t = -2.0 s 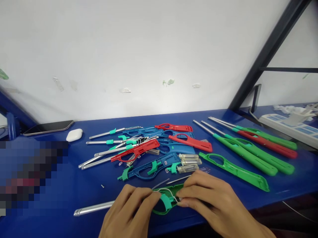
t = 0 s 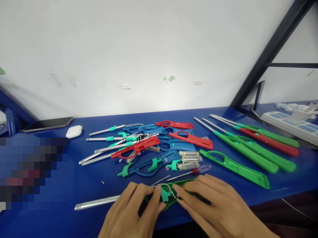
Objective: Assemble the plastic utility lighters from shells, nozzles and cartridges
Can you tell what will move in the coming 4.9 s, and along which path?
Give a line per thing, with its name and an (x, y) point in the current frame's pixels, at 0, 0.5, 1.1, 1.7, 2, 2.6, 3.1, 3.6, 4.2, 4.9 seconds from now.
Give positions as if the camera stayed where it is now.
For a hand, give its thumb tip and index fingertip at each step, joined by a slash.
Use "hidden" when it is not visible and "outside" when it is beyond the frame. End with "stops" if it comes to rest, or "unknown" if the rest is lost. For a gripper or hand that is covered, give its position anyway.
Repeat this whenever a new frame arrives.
left hand: (154, 203)/(161, 187) (152, 203)/(160, 189) (154, 203)/(157, 187) (156, 202)/(155, 185) (157, 202)/(156, 185) (156, 202)/(156, 185) (155, 203)/(161, 187) (154, 204)/(160, 186) (157, 205)/(160, 188) (147, 209)/(162, 189)
right hand: (186, 202)/(172, 193) (186, 199)/(173, 191) (178, 192)/(174, 197) (178, 190)/(175, 198) (175, 193)/(173, 197) (172, 190)/(173, 199) (181, 199)/(174, 203) (182, 194)/(175, 199) (182, 195)/(178, 201) (183, 202)/(175, 205)

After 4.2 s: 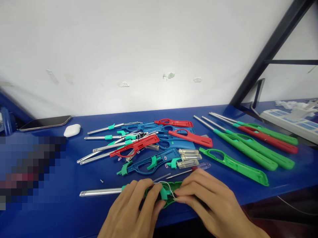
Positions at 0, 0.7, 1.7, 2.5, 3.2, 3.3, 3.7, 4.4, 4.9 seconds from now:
open green lighter shell with metal nozzle: (162, 192) (163, 192) (164, 192) (162, 193) (154, 194) (154, 194) (154, 194) (155, 192) (151, 191)
left hand: (156, 203)/(159, 187) (146, 207)/(161, 187) (158, 199)/(164, 201) (149, 192)/(164, 189) (134, 186)/(144, 188) (135, 187)/(144, 190) (131, 191)/(142, 199) (136, 190)/(143, 200) (109, 167)/(113, 164)
right hand: (181, 194)/(177, 199) (183, 200)/(175, 203) (181, 198)/(175, 203) (182, 199)/(174, 191) (183, 200)/(175, 194) (183, 200)/(175, 194) (182, 199)/(173, 193) (183, 201)/(175, 195) (211, 161)/(206, 159)

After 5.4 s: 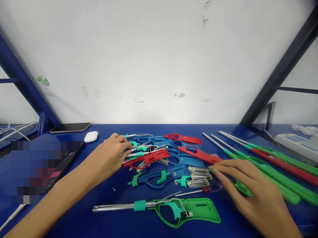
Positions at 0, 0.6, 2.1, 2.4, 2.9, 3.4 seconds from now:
clear gas cartridge: (198, 183) (198, 183) (225, 186) (224, 190) (219, 178) (215, 176)
left hand: (130, 150)/(129, 151) (150, 143)/(148, 137) (174, 181)/(174, 184) (171, 178)/(171, 181) (167, 169)/(166, 177) (163, 158)/(157, 170)
right hand: (219, 174)/(212, 170) (211, 157)/(203, 150) (232, 190)/(223, 184) (226, 201)/(220, 191) (213, 180)/(212, 178) (215, 174)/(203, 172)

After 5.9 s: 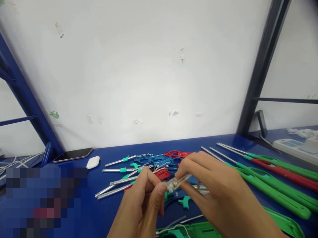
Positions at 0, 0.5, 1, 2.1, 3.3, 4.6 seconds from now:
clear gas cartridge: (179, 182) (171, 185) (168, 189) (216, 216) (212, 235) (203, 223)
right hand: (184, 173)/(181, 185) (176, 181)/(180, 201) (176, 183)/(178, 207) (207, 216)/(203, 219) (205, 235)/(201, 237) (198, 228)/(190, 224)

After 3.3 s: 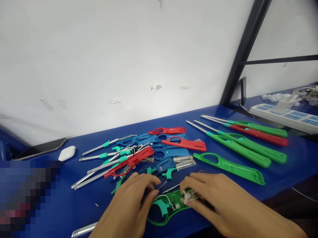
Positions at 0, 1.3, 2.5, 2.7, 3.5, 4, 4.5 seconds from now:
clear gas cartridge: (191, 196) (183, 190) (180, 192) stops
left hand: (154, 188)/(160, 188) (159, 191)/(168, 192) (158, 193)/(168, 199) (157, 195)/(167, 200) (155, 197)/(168, 195) (157, 192)/(169, 197) (159, 194)/(169, 198)
right hand: (185, 198)/(182, 199) (178, 196)/(171, 193) (176, 196)/(170, 194) (177, 196)/(169, 194) (175, 197)/(173, 199) (175, 199)/(172, 191) (175, 200)/(171, 192)

